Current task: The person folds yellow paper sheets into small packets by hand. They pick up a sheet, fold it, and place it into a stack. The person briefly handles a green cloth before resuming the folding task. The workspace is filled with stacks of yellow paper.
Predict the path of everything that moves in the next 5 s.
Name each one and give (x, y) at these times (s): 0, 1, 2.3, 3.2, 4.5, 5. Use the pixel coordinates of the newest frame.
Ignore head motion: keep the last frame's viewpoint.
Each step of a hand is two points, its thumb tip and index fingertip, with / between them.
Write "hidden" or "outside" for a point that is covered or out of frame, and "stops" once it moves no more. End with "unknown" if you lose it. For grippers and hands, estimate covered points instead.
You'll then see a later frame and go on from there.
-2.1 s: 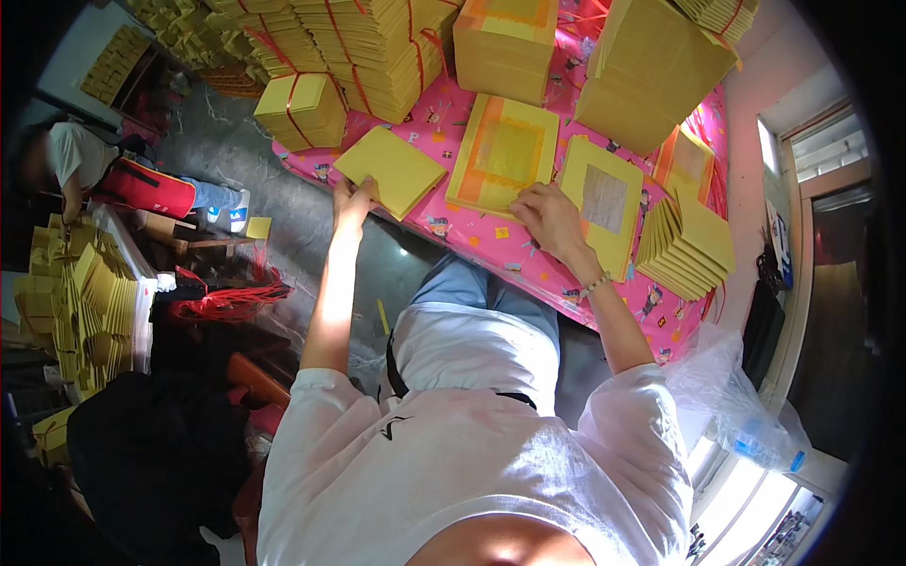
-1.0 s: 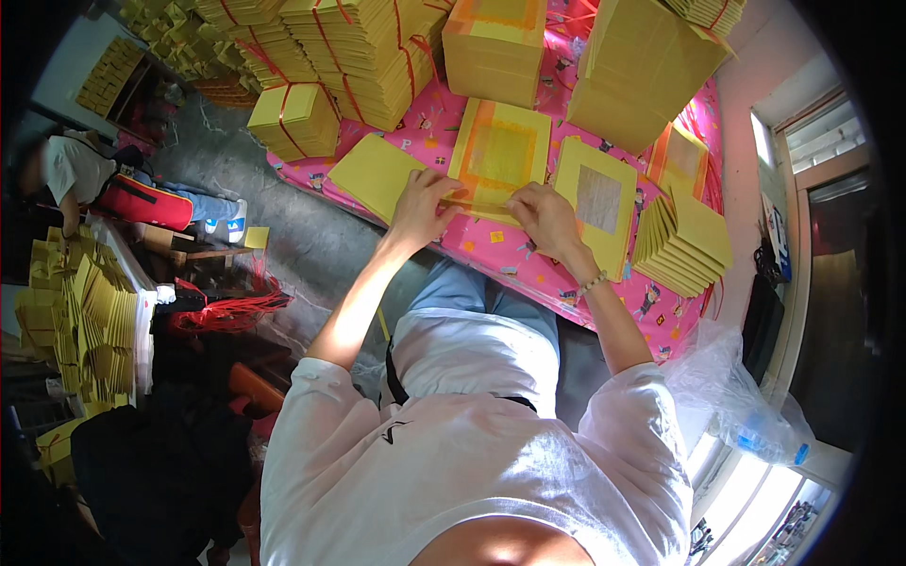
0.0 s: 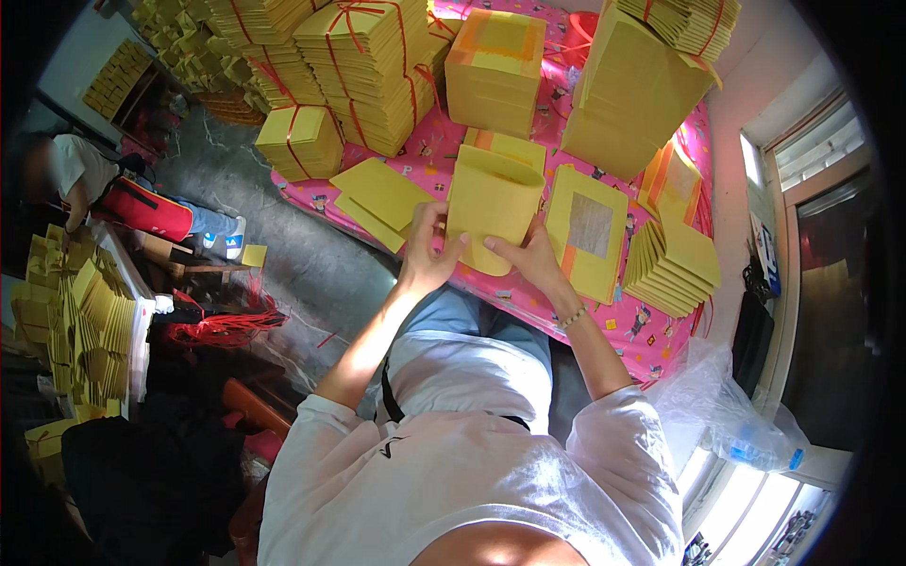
yellow paper sheet with orange print: (493, 207) (494, 204) (503, 201) (504, 227) (480, 182) (512, 155)
left hand: (463, 236)/(455, 203) (476, 217)/(473, 188) (491, 191)/(492, 173) (482, 226)/(484, 206) (456, 191)/(454, 183) (410, 190)/(404, 188)
right hand: (487, 243)/(495, 204) (494, 227)/(503, 198) (516, 188)/(514, 177) (526, 215)/(525, 201) (514, 223)/(507, 220) (550, 183)/(542, 185)

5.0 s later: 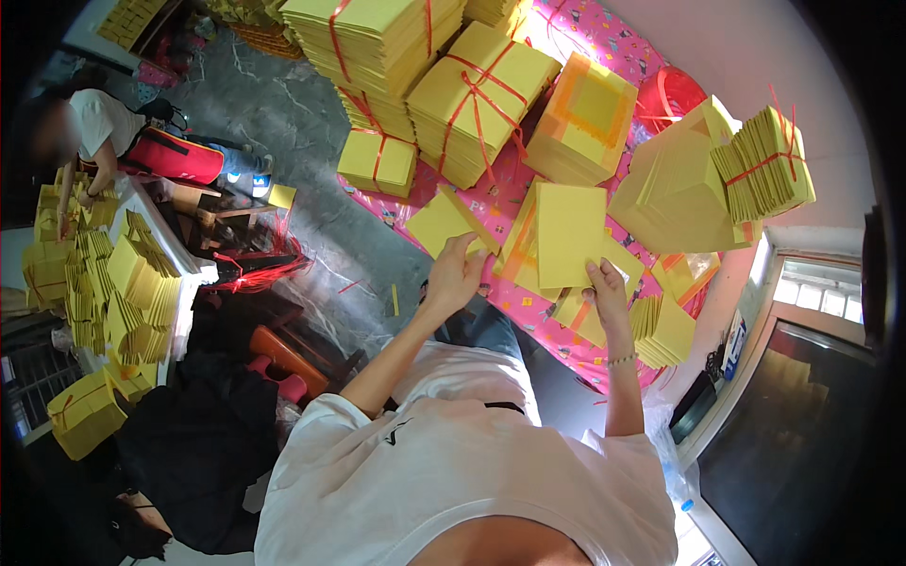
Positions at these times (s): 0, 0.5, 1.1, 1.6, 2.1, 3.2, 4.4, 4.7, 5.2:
yellow paper sheet with orange print: (571, 235) (499, 244) (455, 226) (446, 227) (446, 227) hidden hidden hidden hidden
small yellow paper packet: (282, 197) (282, 197) (282, 197) (282, 197) (282, 197) (282, 197) (291, 200) (282, 182) (191, 164)
left hand: (484, 251)/(476, 238) (439, 239)/(422, 235) (446, 242)/(427, 233) (387, 290)/(385, 280) (283, 332)/(284, 326) (259, 213)/(259, 209) (273, 202)/(274, 199) (261, 197)/(261, 194) (206, 172)/(204, 181)
right hand: (591, 262)/(584, 257) (531, 254)/(529, 260) (485, 230)/(494, 221) (472, 225)/(476, 207) (315, 261)/(313, 259) (301, 194)/(296, 190) (303, 210)/(298, 210) (291, 189)/(291, 188) (208, 169)/(204, 169)

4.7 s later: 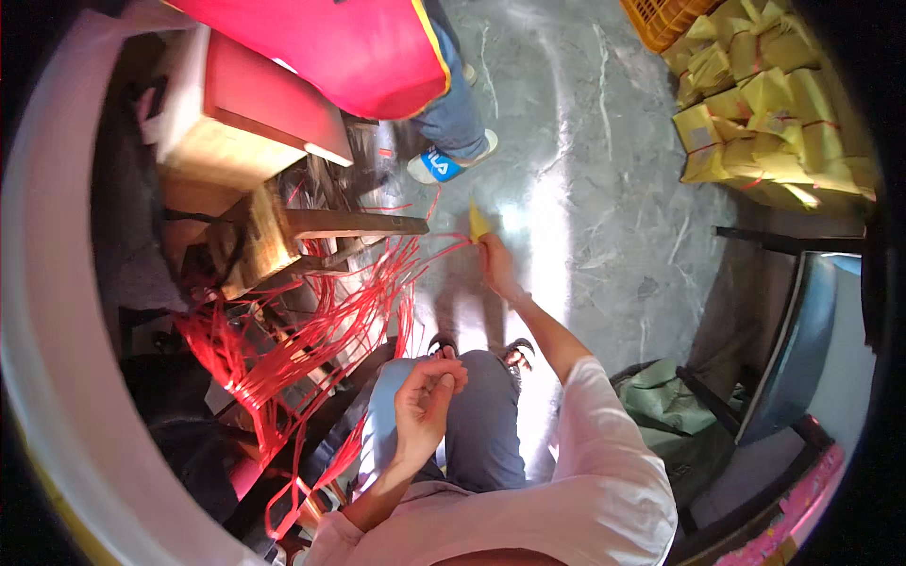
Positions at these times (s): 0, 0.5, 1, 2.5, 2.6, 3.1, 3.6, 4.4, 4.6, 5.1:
small yellow paper packet: (478, 224) (225, 487) hidden hidden hidden hidden hidden hidden hidden hidden
left hand: (451, 376)/(457, 366) (373, 491)/(315, 394) unknown
right hand: (480, 249)/(479, 244) outside unknown

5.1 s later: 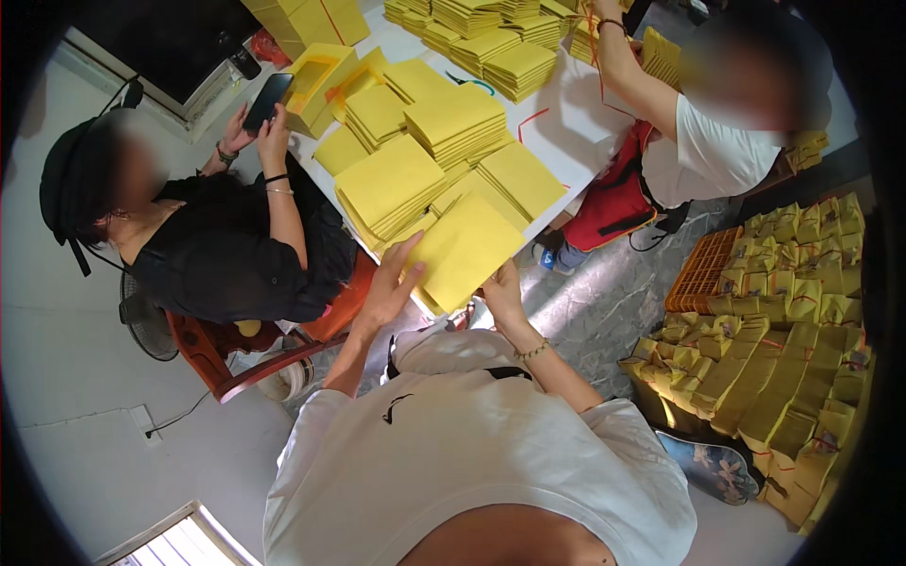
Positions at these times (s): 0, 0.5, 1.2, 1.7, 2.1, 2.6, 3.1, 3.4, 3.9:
left hand: (422, 270)/(418, 234) (432, 269)/(418, 235) (440, 270)/(414, 235) (446, 271)/(413, 236) (448, 273)/(414, 236) (432, 279)/(401, 244) (486, 347)/(502, 346) (524, 397)/(536, 401) (599, 448)/(603, 453)
right hand: (474, 265)/(478, 251) (513, 225)/(517, 210) (474, 222)/(478, 194) (481, 217)/(485, 194) (521, 230)/(522, 215) (524, 263)/(529, 249) (532, 330)/(529, 322) (549, 400)/(548, 392) (574, 441)/(574, 434)

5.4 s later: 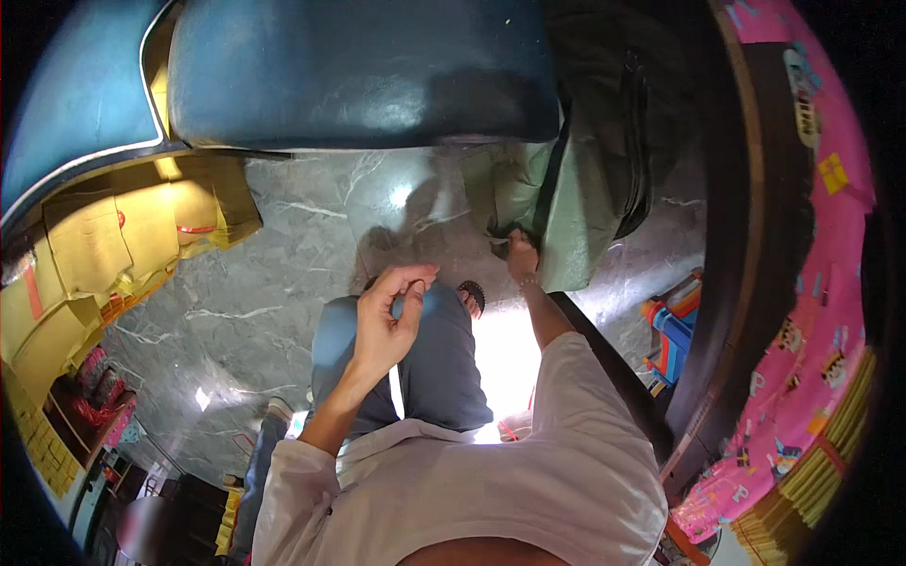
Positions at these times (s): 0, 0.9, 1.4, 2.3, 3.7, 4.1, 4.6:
green woven sack: (552, 198) (590, 512) hidden hidden hidden hidden hidden
left hand: (421, 287)/(433, 270) outside/(600, 437) unknown

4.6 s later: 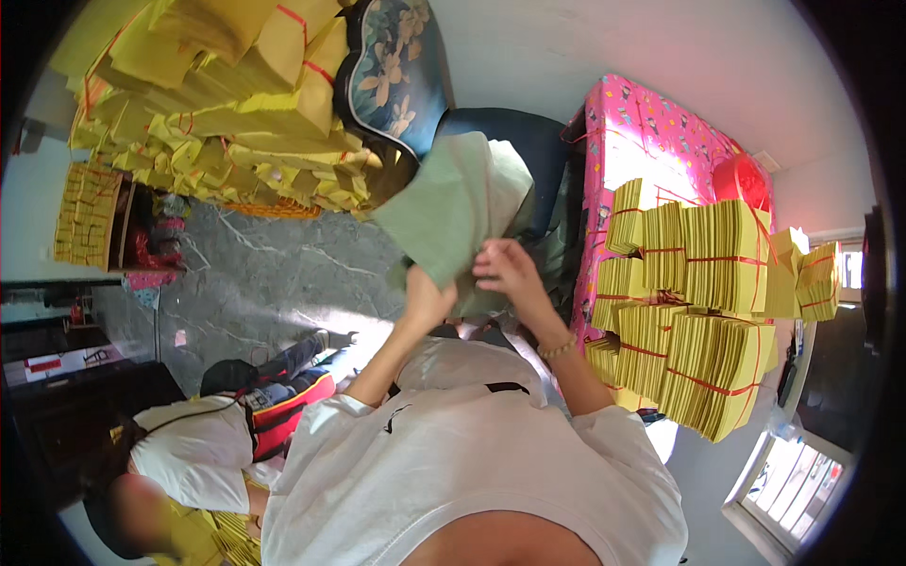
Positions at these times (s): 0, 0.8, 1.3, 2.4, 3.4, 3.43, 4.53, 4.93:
green woven sack: (456, 209) (484, 322) (470, 321) (459, 293) (416, 316) (415, 318) (456, 320) (477, 299)
left hand: (452, 277)/(459, 256) (496, 311)/(480, 301) (485, 327)/(475, 327) (342, 302)/(354, 291) (264, 322)/(278, 312) (266, 323)/(280, 316) (326, 318)/(341, 307) (386, 222)/(412, 215)
right hand: (491, 250)/(485, 251) (482, 361)/(483, 349) (480, 308)/(474, 309) (584, 264)/(575, 263) (529, 255)/(530, 256) (527, 255)/(525, 259) (591, 214)/(580, 215) (573, 242)/(583, 238)

